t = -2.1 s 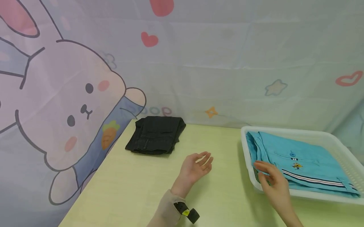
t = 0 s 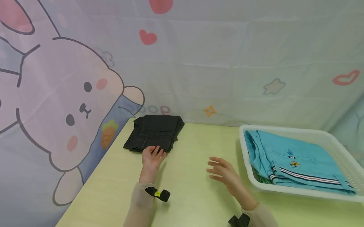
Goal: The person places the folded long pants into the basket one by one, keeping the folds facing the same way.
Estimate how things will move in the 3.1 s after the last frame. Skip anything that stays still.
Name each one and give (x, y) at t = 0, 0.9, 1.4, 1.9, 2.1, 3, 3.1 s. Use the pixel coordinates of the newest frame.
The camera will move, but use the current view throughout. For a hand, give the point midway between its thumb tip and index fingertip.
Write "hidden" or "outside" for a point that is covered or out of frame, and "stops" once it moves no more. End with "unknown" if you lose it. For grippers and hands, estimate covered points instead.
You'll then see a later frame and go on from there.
left hand: (154, 146) (130, 140) (126, 140) (125, 137) stops
right hand: (208, 158) (201, 156) (197, 156) (194, 153) (193, 152) (186, 148) unknown

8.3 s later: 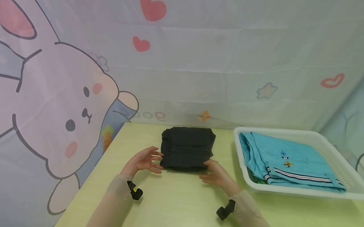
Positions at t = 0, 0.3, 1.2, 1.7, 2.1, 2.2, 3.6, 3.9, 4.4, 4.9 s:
left hand: (162, 149) (162, 150) (156, 147) (154, 144) (157, 144) (158, 144) (161, 144) stops
right hand: (203, 159) (207, 160) (208, 154) (209, 148) (208, 146) (208, 146) (207, 150) stops

